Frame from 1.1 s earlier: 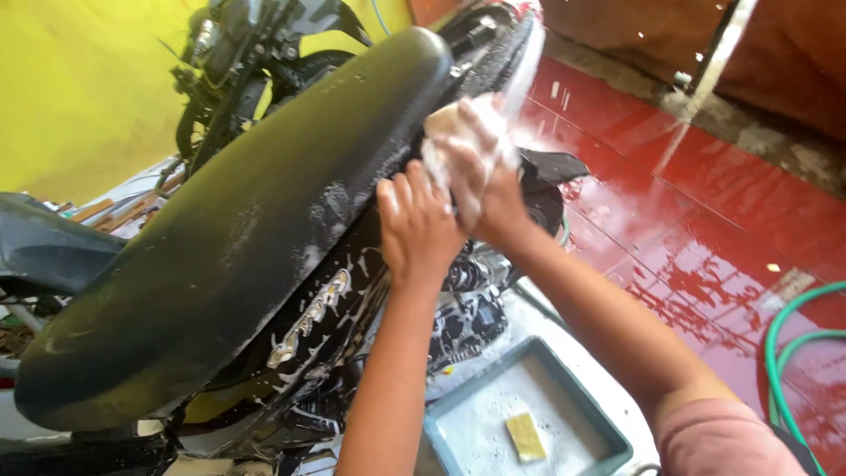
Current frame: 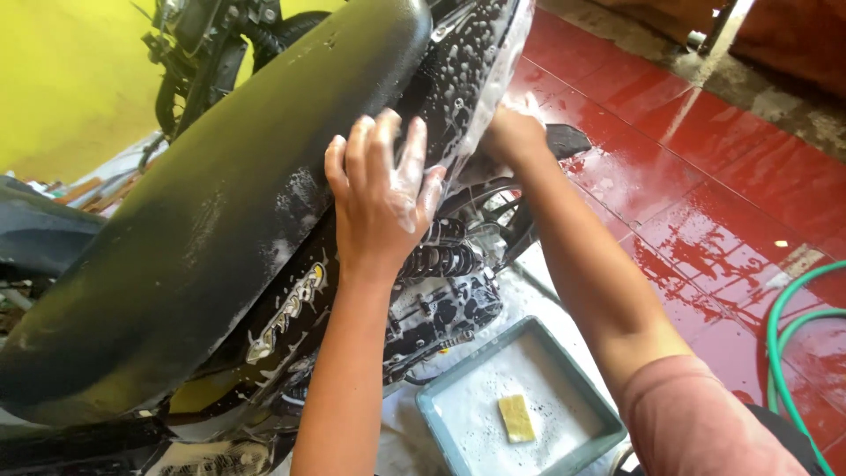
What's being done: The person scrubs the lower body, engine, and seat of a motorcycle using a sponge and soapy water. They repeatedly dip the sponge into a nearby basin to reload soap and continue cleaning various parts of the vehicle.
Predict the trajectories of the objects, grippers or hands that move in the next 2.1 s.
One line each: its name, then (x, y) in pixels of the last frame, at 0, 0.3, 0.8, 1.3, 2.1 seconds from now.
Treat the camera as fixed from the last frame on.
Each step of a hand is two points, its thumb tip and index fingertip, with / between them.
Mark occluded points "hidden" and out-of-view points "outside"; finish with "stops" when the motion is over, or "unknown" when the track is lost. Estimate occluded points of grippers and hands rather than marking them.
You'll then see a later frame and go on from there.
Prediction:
soapy sponge: (520, 108) (504, 130) (525, 153) (549, 219) (533, 389)
left hand: (439, 168)/(411, 116) (480, 197)/(480, 157) (482, 202)/(475, 161) (490, 221)/(489, 182) (500, 386)/(477, 387)
right hand: (483, 141)/(492, 126) (492, 147)/(511, 132) (514, 160)/(517, 145) (544, 232)/(542, 221) (530, 403)/(528, 372)

